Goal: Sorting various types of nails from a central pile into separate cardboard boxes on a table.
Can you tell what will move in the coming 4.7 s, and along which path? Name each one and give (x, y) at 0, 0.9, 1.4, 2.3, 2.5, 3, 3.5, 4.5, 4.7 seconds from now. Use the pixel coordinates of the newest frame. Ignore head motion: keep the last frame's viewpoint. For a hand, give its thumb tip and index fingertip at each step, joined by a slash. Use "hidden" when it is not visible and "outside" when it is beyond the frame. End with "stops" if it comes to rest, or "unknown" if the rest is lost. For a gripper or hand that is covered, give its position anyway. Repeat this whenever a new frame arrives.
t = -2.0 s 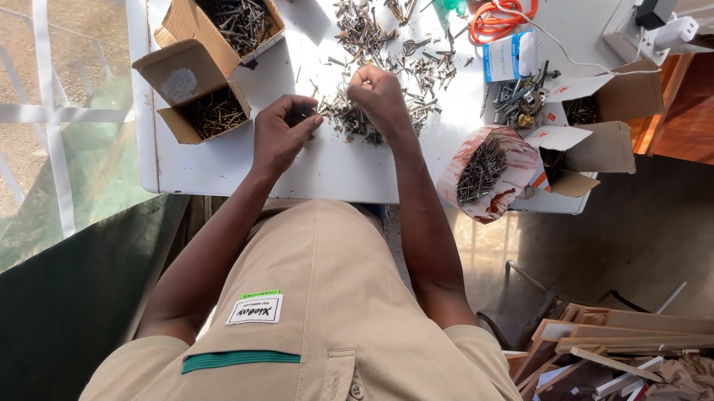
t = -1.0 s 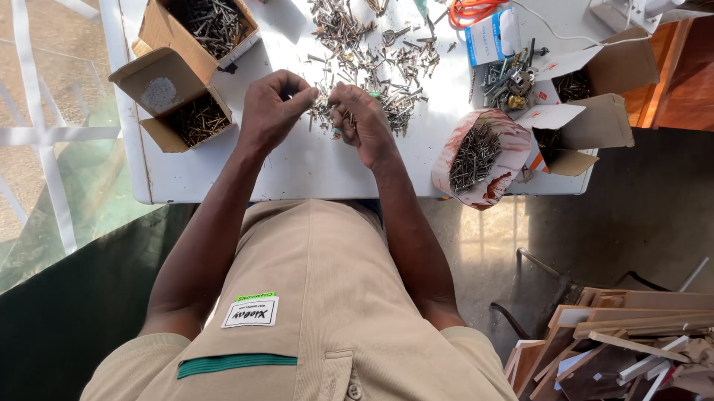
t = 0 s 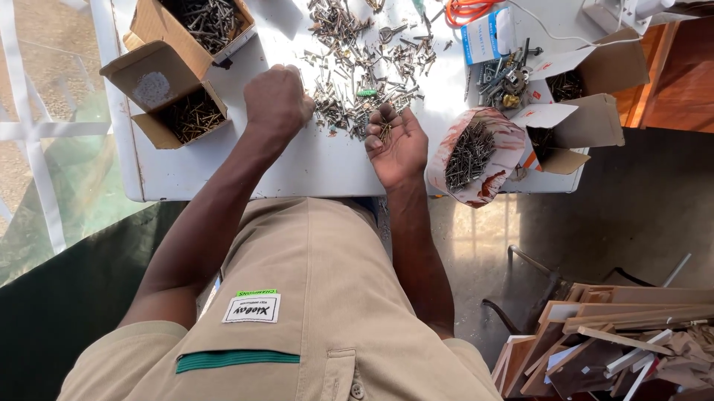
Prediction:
handful of brass-coloured nails: hidden (318, 112) (273, 106) (270, 116) (263, 112) (280, 113) (287, 112) (279, 117) (287, 116)
left hand: (314, 100)/(293, 96) (320, 92)/(339, 88) (270, 85)/(284, 82) (266, 81)/(277, 104) (257, 77)/(268, 100) (274, 89)/(288, 91) (286, 92)/(298, 86) (281, 99)/(290, 91) (289, 101)/(299, 94)
right hand: (404, 109)/(384, 108) (343, 89)/(311, 94) (349, 117)/(351, 112) (350, 128)/(354, 118) (360, 129)/(378, 109) (363, 126)/(374, 113) (347, 137)/(350, 123) (422, 62)/(429, 64) (417, 67)/(424, 75)

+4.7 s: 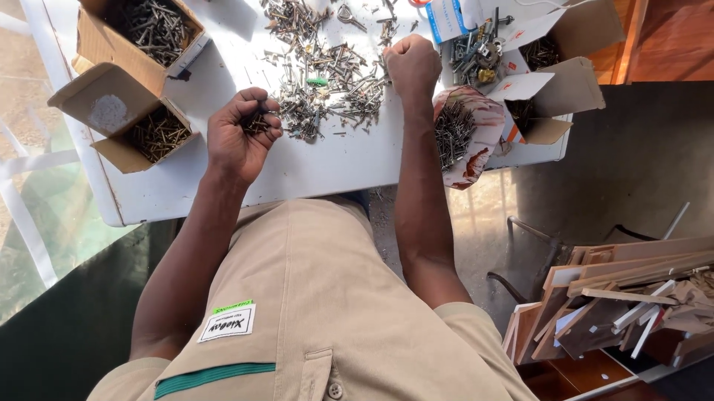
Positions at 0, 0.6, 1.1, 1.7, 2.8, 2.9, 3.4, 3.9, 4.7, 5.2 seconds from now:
handful of brass-coloured nails: (254, 121) (250, 125) (249, 126) (280, 103) (258, 116) stops
left hand: (254, 106)/(263, 97) (250, 108)/(257, 99) (249, 112)/(257, 102) (270, 76)/(285, 77) (258, 94)/(271, 97) stops
right hand: (386, 51)/(394, 59) (401, 30)/(403, 27) (391, 30)/(397, 36) (275, 73)/(283, 86) (325, 16)/(325, 1) outside (337, 31)/(332, 32) (353, 46)/(358, 47) (334, 23)/(347, 13) (324, 35)/(330, 44)

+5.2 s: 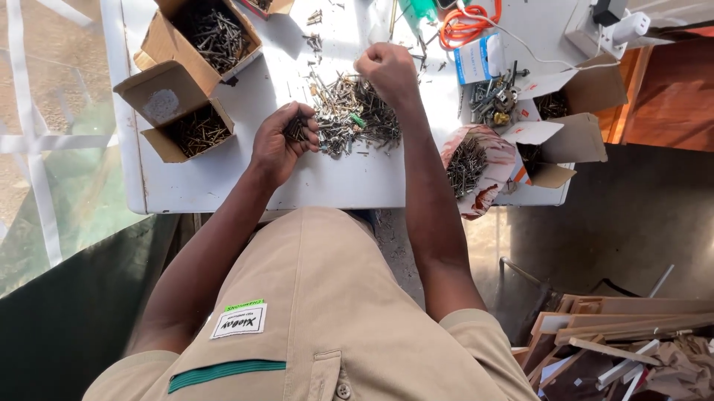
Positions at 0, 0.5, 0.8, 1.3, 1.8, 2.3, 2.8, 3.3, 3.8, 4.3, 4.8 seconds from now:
handful of brass-coloured nails: (295, 128) (293, 126) (294, 124) (293, 126) (294, 126) (291, 125) (304, 121) (278, 129) stops
left hand: (296, 104)/(312, 113) (282, 96)/(315, 107) (272, 93)/(318, 97) (275, 92)/(317, 98) (275, 93)/(317, 100) (272, 93)/(313, 98) (288, 95)/(312, 102) (273, 99)/(286, 119) stops
right hand: (363, 62)/(367, 70) (356, 90)/(354, 81) (352, 94)/(355, 93) (357, 92)/(360, 90) (371, 87)/(371, 86) (393, 76)/(372, 77) (362, 72)/(314, 76) (332, 81)/(345, 77) (359, 77)/(363, 67) (361, 87)/(357, 78) (357, 75)/(359, 80)

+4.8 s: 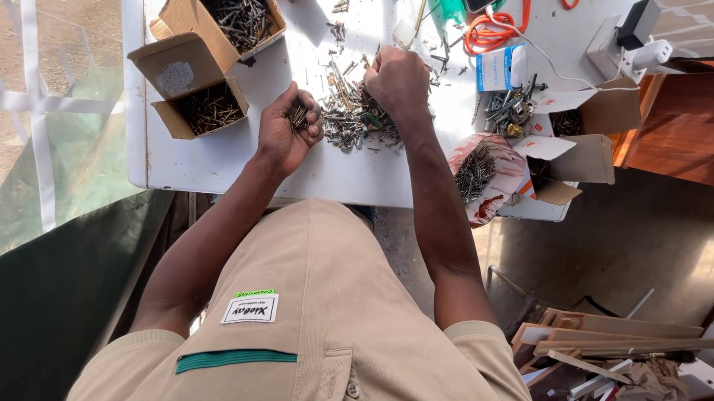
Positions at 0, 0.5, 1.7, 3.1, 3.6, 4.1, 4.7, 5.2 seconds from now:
handful of brass-coloured nails: (297, 115) (299, 115) (299, 116) (310, 120) (301, 117) (297, 121) (315, 121) (304, 123)
left hand: (296, 84)/(308, 106) (298, 85)/(309, 107) (295, 83)/(314, 104) (307, 89)/(326, 106) (295, 89)/(314, 105) (291, 90)/(310, 107) (303, 91)/(337, 91) (291, 92)/(327, 92)
right hand: (376, 70)/(379, 76) (410, 71)/(405, 71) (371, 93)/(371, 92) (392, 94)/(391, 68) (342, 90)/(350, 94) (350, 82)/(353, 86) (352, 96)/(347, 93) (350, 58)/(359, 67)

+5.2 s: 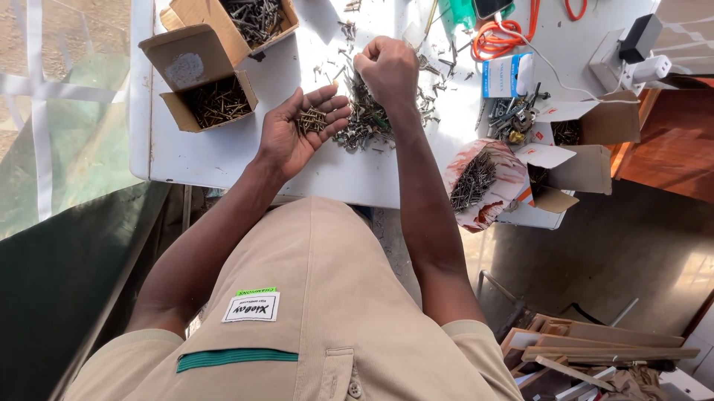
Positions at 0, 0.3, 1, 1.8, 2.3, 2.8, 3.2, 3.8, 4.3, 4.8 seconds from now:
left hand: (300, 88)/(336, 90) (293, 89)/(329, 91) (287, 85)/(326, 87) (290, 81)/(330, 85) (294, 83)/(330, 86) (301, 90)/(320, 97) (311, 102)/(320, 106) (312, 105)/(323, 108) stops
right hand: (358, 58)/(367, 67) (371, 52)/(375, 55) (360, 15)/(364, 4) (373, 27)/(378, 27) (379, 55)/(379, 59) (302, 117)/(312, 103) (408, 68)/(415, 61) (449, 90)/(451, 84) (402, 92)/(402, 93) (394, 105)/(401, 103)

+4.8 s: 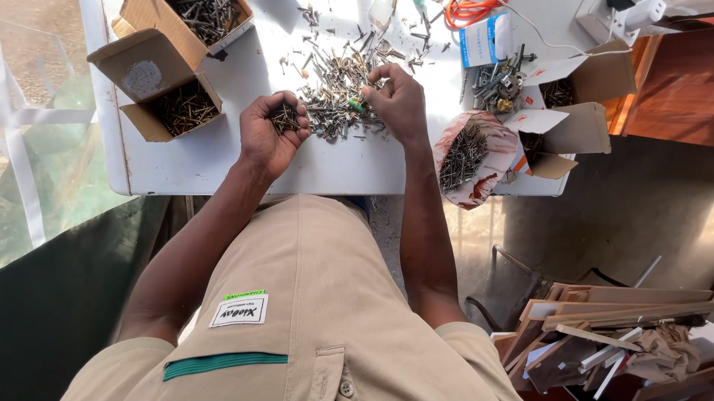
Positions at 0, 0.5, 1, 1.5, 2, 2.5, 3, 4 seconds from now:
right hand: (364, 89)/(371, 87) (386, 78)/(386, 75) (360, 87)/(356, 79) (364, 93)/(368, 92) (393, 86)/(384, 87) (339, 103)/(346, 95) (369, 85)/(368, 85) (354, 106)/(353, 97)

